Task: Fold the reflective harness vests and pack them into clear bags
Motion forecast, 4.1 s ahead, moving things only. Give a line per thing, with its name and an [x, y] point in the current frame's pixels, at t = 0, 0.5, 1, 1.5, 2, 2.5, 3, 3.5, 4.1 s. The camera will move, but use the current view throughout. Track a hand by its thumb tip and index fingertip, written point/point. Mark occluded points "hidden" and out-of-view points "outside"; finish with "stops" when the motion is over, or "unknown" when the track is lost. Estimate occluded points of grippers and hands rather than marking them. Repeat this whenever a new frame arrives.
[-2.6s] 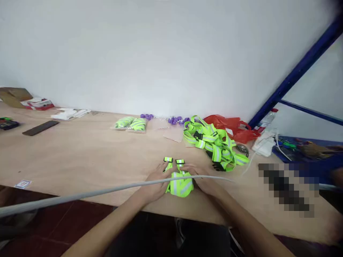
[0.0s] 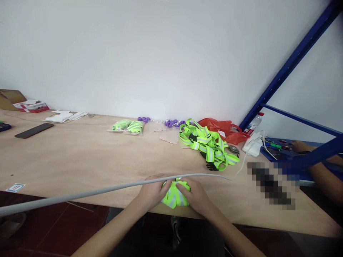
neon reflective harness vest: [175, 194] [176, 192] [175, 191] [181, 185] [178, 184] [181, 182] [191, 183] [188, 176] [170, 181]
clear zip bag: [156, 127] [156, 127] [156, 127] [156, 127] [156, 127] [156, 127] [158, 126] [156, 128] [169, 157]
left hand: [170, 179]/[170, 186] [175, 173]/[172, 174] [179, 198]/[175, 181] [179, 195]/[181, 181] [177, 190]/[174, 174] [181, 177]/[179, 173] [158, 130]/[156, 127] [151, 128]/[150, 129] [160, 150]/[160, 153]
right hand: [176, 183]/[174, 185] [177, 176]/[175, 178] [177, 175]/[179, 183] [176, 192]/[177, 182] [176, 189]/[178, 184] [176, 182]/[173, 177] [190, 183]/[188, 177] [185, 178]/[178, 171] [173, 182]/[164, 181]

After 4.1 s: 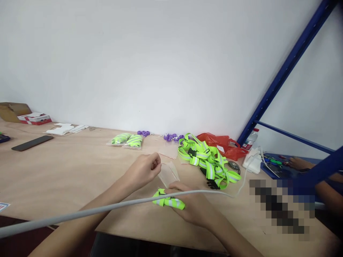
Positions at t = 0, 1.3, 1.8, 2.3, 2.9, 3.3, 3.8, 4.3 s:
neon reflective harness vest: [168, 201] [199, 253] [190, 222] [181, 226] [178, 232] [183, 221] [177, 224] [163, 211]
clear zip bag: [168, 173] [166, 205] [169, 218] [174, 219] [172, 227] [172, 217] [175, 222] [164, 209]
left hand: [158, 166]/[158, 169] [155, 245]/[180, 187] [162, 246]/[187, 201] [174, 243]/[188, 210] [178, 250]/[186, 220] [176, 238]/[187, 209] [181, 245]/[190, 212] [177, 242]/[190, 215]
right hand: [172, 203]/[162, 201] outside/[207, 251] [206, 239]/[187, 221] [184, 217]/[178, 211] [184, 232]/[177, 219] [195, 233]/[197, 214] [190, 229]/[179, 232] [179, 223]/[176, 226]

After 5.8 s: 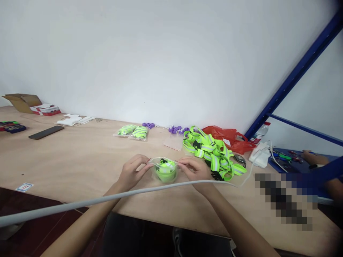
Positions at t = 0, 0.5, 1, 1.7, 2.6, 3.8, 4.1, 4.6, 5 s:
neon reflective harness vest: [166, 170] [168, 173] [167, 179] [163, 124] [159, 135] stops
clear zip bag: [165, 171] [168, 173] [166, 178] [163, 124] [159, 135] stops
left hand: [150, 164]/[150, 166] [157, 165]/[157, 171] [161, 170]/[164, 171] [158, 123]/[157, 122] [140, 142]/[140, 139] [143, 148]/[142, 145] [139, 146]/[139, 142] [143, 142]/[143, 138] [152, 143]/[153, 139]
right hand: [180, 162]/[177, 165] [178, 165]/[177, 160] [165, 172]/[171, 176] [167, 122]/[164, 123] [159, 144]/[157, 144] [138, 146]/[139, 145] [144, 142]/[145, 143] [158, 142]/[154, 140] [158, 141]/[156, 141]

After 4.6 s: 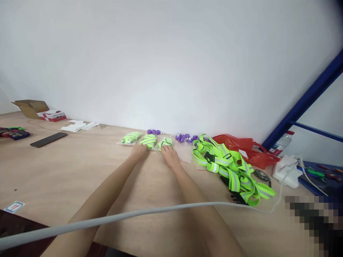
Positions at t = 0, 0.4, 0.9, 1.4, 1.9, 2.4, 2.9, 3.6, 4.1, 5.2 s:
neon reflective harness vest: [237, 175] [237, 175] [237, 175] [237, 175] [237, 175] [237, 175] [237, 175] [237, 175] [237, 175] [253, 182]
tangled neon reflective harness vest: [214, 154] [214, 154] [214, 154] [214, 154] [214, 154] [214, 154] [214, 154] [214, 154] [214, 154] [236, 162]
left hand: [149, 151]/[148, 147] [158, 153]/[159, 148] [161, 153]/[161, 149] [164, 154]/[164, 150] [169, 153]/[169, 150] [170, 154]/[169, 151] [162, 153]/[162, 149] [163, 153]/[170, 148] [182, 157]/[186, 148] [217, 171]/[215, 164]
right hand: [165, 152]/[161, 149] [165, 151]/[163, 151] [167, 151]/[165, 150] [172, 153]/[171, 153] [171, 152]/[171, 153] [172, 152]/[170, 153] [171, 151]/[170, 152] [172, 152]/[170, 148] [241, 182]/[248, 169] [293, 189]/[276, 188]

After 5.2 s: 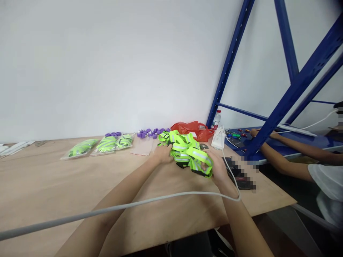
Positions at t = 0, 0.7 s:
right hand: [206, 150]/[201, 153] [200, 169]/[200, 166]

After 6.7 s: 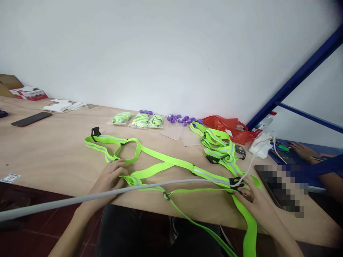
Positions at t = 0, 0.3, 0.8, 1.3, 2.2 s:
neon reflective harness vest: [169, 164] [162, 162] [159, 162] [147, 173] [120, 185]
left hand: [123, 177]/[128, 176] [117, 164]/[107, 152] [135, 180]/[130, 170] [118, 164]/[120, 163] [110, 87]/[136, 104]
right hand: [233, 189]/[236, 176] [220, 200]/[222, 198] [199, 210]/[192, 209] [189, 240]/[177, 222] [151, 113]/[115, 122]

